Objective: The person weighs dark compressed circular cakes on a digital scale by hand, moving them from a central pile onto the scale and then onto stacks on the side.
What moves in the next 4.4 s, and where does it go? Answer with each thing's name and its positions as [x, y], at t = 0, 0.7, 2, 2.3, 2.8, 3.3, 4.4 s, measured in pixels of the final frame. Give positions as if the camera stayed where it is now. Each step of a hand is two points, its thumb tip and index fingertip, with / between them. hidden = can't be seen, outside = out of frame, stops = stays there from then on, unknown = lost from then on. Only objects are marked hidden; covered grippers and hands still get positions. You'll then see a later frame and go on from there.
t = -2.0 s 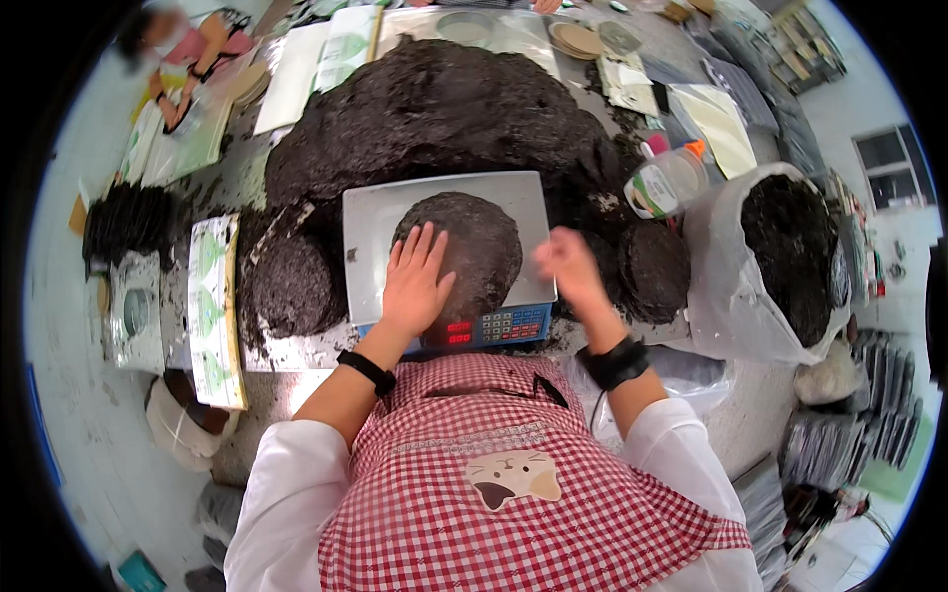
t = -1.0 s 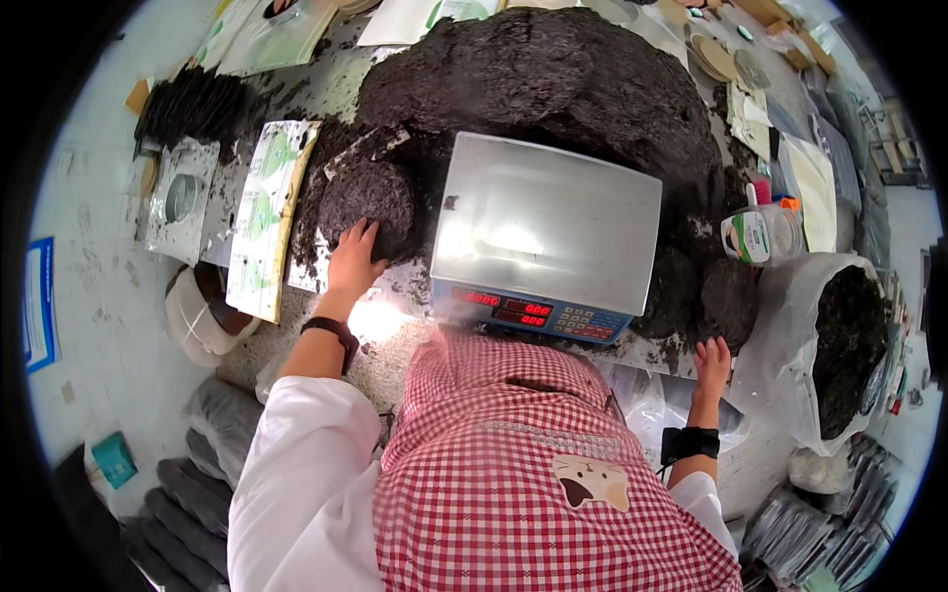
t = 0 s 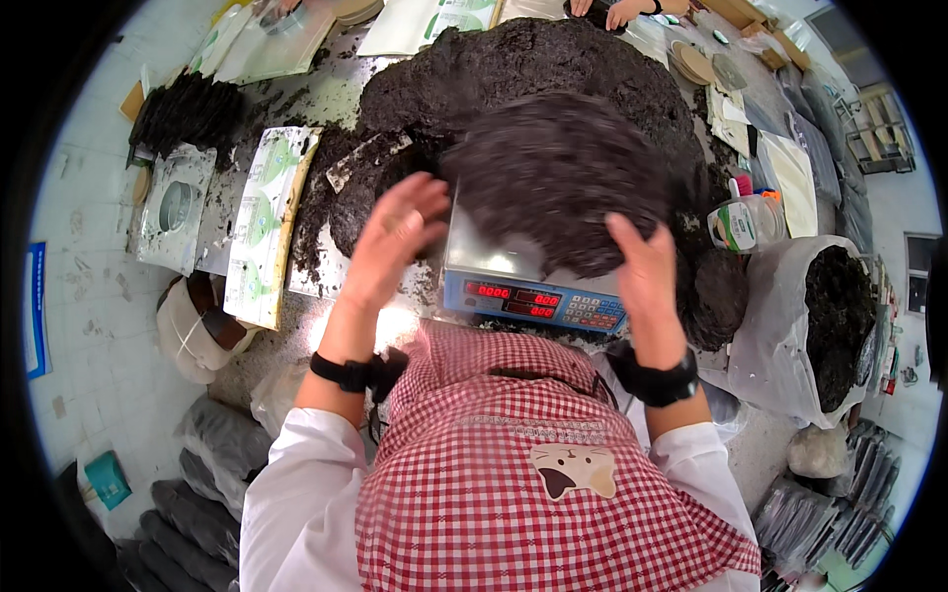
dark round cake: [555, 181] [593, 235] hidden hidden hidden hidden hidden
dark round cake: [363, 207] [324, 173] [557, 224] [557, 224] [636, 235] [718, 284] [718, 284]
dark round cake: hidden [392, 213] [392, 213] [392, 213] [392, 213] [384, 215] [365, 208]
left hand: [421, 211]/[426, 177] [291, 204]/[282, 198] [383, 206]/[375, 187] [377, 215]/[350, 183] [393, 266]/[387, 223] [379, 236]/[334, 221] [339, 220]/[335, 209]
right hand: [613, 216]/[612, 194] [663, 288]/[695, 240] [664, 279]/[696, 235] [604, 240]/[651, 164] [681, 299]/[675, 260] [687, 312]/[703, 278] [479, 279]/[480, 212]

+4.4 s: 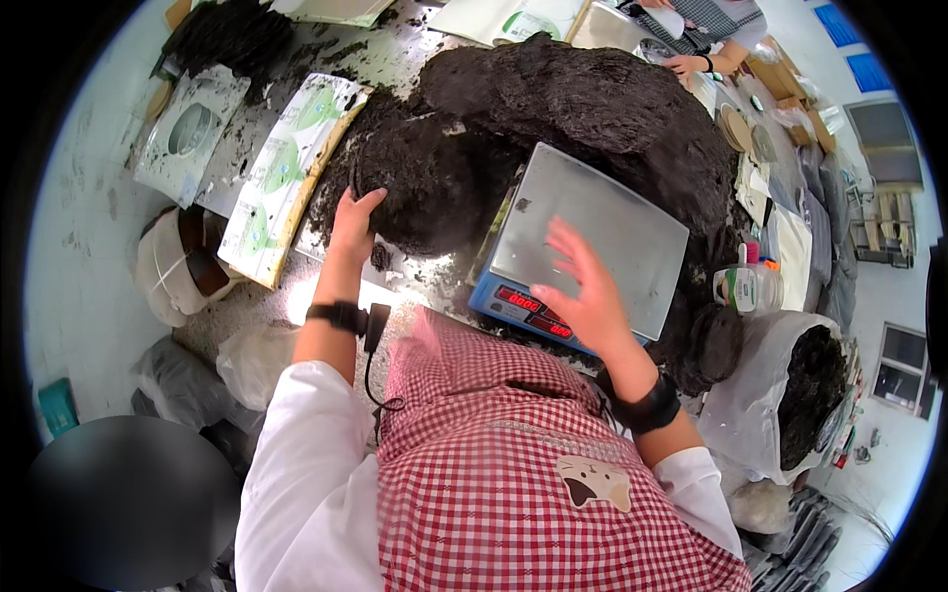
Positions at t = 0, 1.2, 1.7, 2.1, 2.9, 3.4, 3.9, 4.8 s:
dark round cake: [422, 185] [670, 198] [659, 276] [624, 262] [582, 246] [712, 300] [675, 119] [675, 119]
thin dark round cake: hidden [732, 323] [721, 273] [678, 280] [678, 316] stops
dark round cake: hidden [500, 203] [500, 203] [500, 203] [500, 203] [500, 203] [434, 191] [597, 244]
left hand: [384, 188]/[380, 175] [608, 194]/[605, 178] [673, 245]/[680, 177] [681, 248]/[682, 233] [550, 301]/[577, 268] [491, 238]/[495, 192] [426, 244]/[430, 196] [552, 299]/[583, 264]
right hand: [536, 290]/[553, 226] [730, 357]/[732, 340] [731, 356]/[721, 293] [736, 304]/[719, 267] [682, 330]/[697, 325] [716, 339]/[712, 338] [813, 511]/[813, 510] [803, 559]/[822, 553]

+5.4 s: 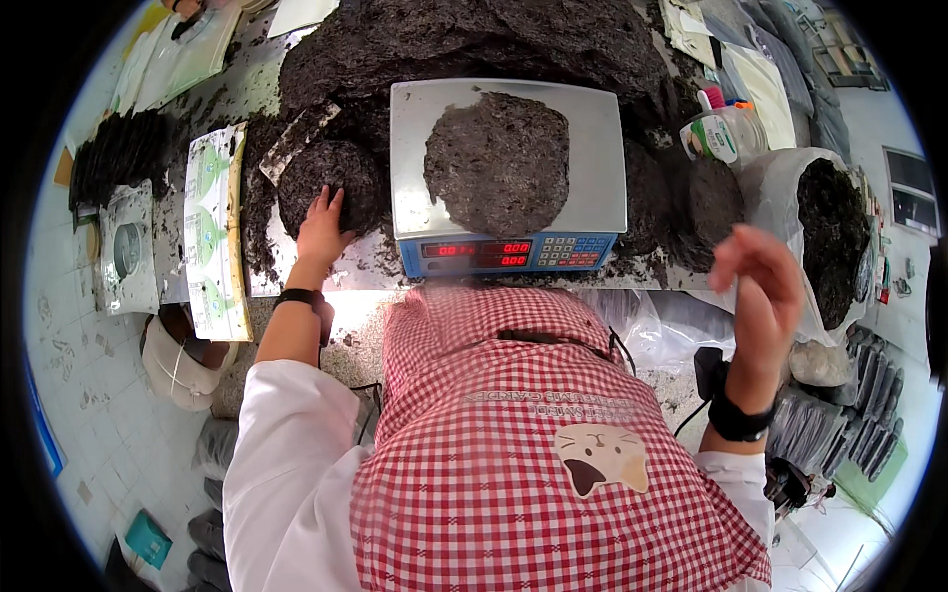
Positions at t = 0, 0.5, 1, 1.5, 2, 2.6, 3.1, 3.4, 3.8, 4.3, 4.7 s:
thin dark round cake: [643, 195] [626, 191] [685, 172] [612, 172] [688, 198] [660, 196] hidden hidden hidden hidden hidden
dark round cake: [496, 163] [496, 163] [496, 163] [496, 163] [496, 163] [506, 176] [550, 11] outside outside hidden hidden
dark round cake: [329, 186] [329, 186] [329, 186] [329, 186] [329, 186] [329, 186] [329, 186] [331, 189] [312, 184] [537, 168] [537, 168]
left hand: [348, 233]/[338, 187] [446, 208]/[458, 151] [501, 169]/[493, 87] [580, 142]/[576, 123] [488, 129]/[468, 112] [487, 205]/[494, 151] [332, 203]/[290, 170] [361, 240]/[334, 189] [289, 231]/[284, 194] [378, 184]/[340, 132] [346, 238]/[326, 188]
right hand: [738, 287]/[735, 228] [624, 225]/[659, 215] [706, 200]/[707, 184] [658, 165]/[647, 149] [684, 184]/[692, 181] [554, 166]/[548, 155] [636, 34]/[620, 11] outside [571, 134]/[558, 112] [678, 178]/[683, 148] [671, 210]/[695, 164]

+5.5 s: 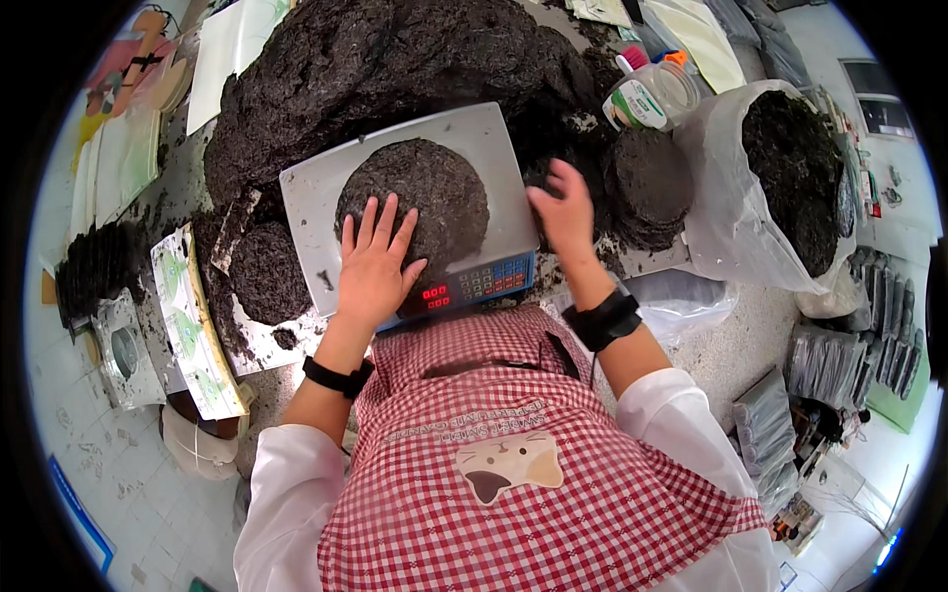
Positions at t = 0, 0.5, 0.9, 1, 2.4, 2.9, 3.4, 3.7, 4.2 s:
dark round cake: [413, 210] [411, 207] [411, 207] [411, 207] [448, 207] [455, 206] [456, 198] [476, 124] [365, 49]
left hand: [417, 259]/[414, 210] [395, 244]/[364, 200] [321, 242]/[282, 205] [313, 246]/[278, 206] [463, 278]/[487, 244] [465, 274]/[487, 242] [463, 274]/[486, 237] [333, 271]/[309, 231] [314, 302]/[279, 261]
right hand: [530, 190]/[556, 161] [586, 189]/[584, 184] [505, 240]/[515, 213] [554, 227]/[556, 204] [482, 215]/[460, 196] [501, 122]/[503, 118] [511, 192]/[514, 170] [533, 124]/[524, 95] [527, 22]/[533, 16]

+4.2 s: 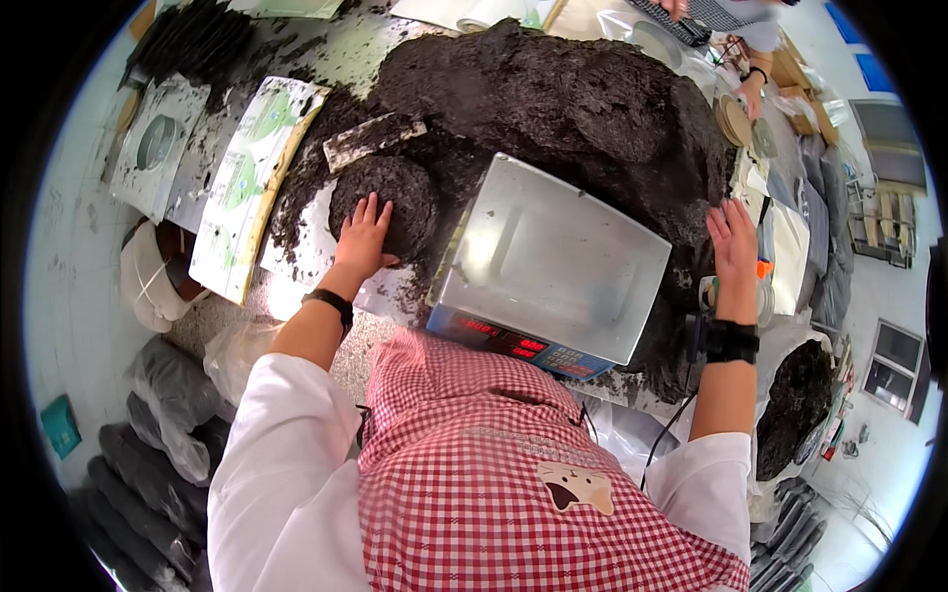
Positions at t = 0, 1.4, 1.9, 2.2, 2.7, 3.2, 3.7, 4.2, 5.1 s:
dark round cake: [385, 207] [575, 289] [541, 303] [574, 286] [577, 283] [577, 283] [577, 283] [577, 283] [689, 210]
left hand: [390, 260]/[388, 201] [378, 260]/[381, 204] [371, 239]/[370, 195] [524, 317]/[559, 277] [530, 330]/[560, 286] [529, 334]/[561, 290] [520, 279]/[538, 227] [558, 307]/[600, 268] [421, 211]/[391, 155]
right hand: [729, 205]/[729, 197] [672, 352]/[711, 310] [560, 353]/[574, 326] [617, 319]/[647, 299] [598, 358]/[624, 325] [621, 276]/[623, 255] [588, 313]/[600, 263] [652, 313]/[654, 294] [718, 265]/[718, 236]

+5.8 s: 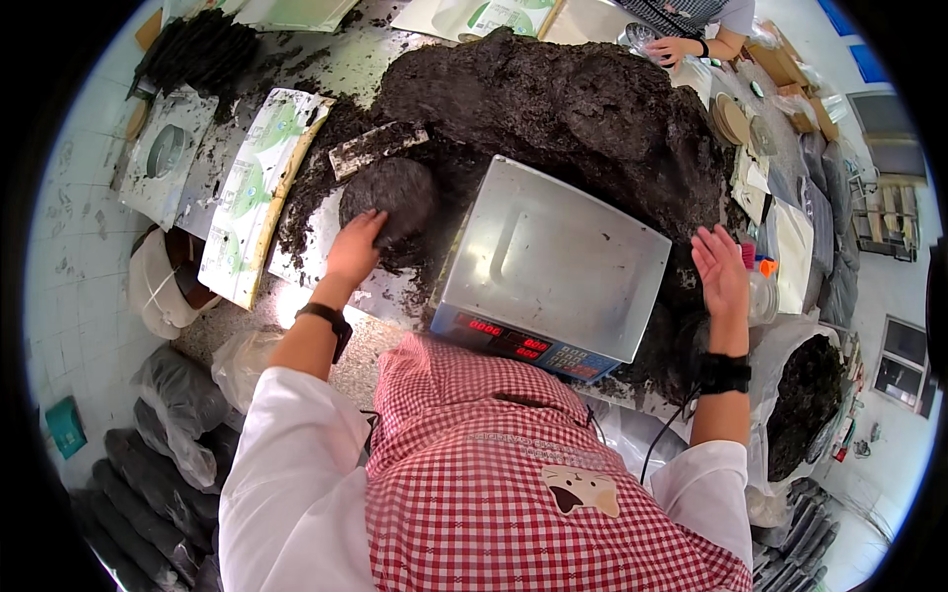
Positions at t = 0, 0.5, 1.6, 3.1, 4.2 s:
dark round cake: [390, 201] [552, 253] [734, 336] hidden [714, 364]
dark round cake: hidden [390, 218] [513, 226] hidden hidden
dark round cake: hidden hidden hidden [394, 174] [595, 314]
left hand: [379, 241]/[383, 212] [459, 229]/[448, 197] [439, 243]/[442, 234] [322, 206]/[333, 181] [372, 218]/[367, 197]
right hand: [716, 237]/[715, 227] [593, 283]/[607, 255] [737, 379]/[739, 373] [684, 332]/[718, 308] [595, 375]/[607, 342]

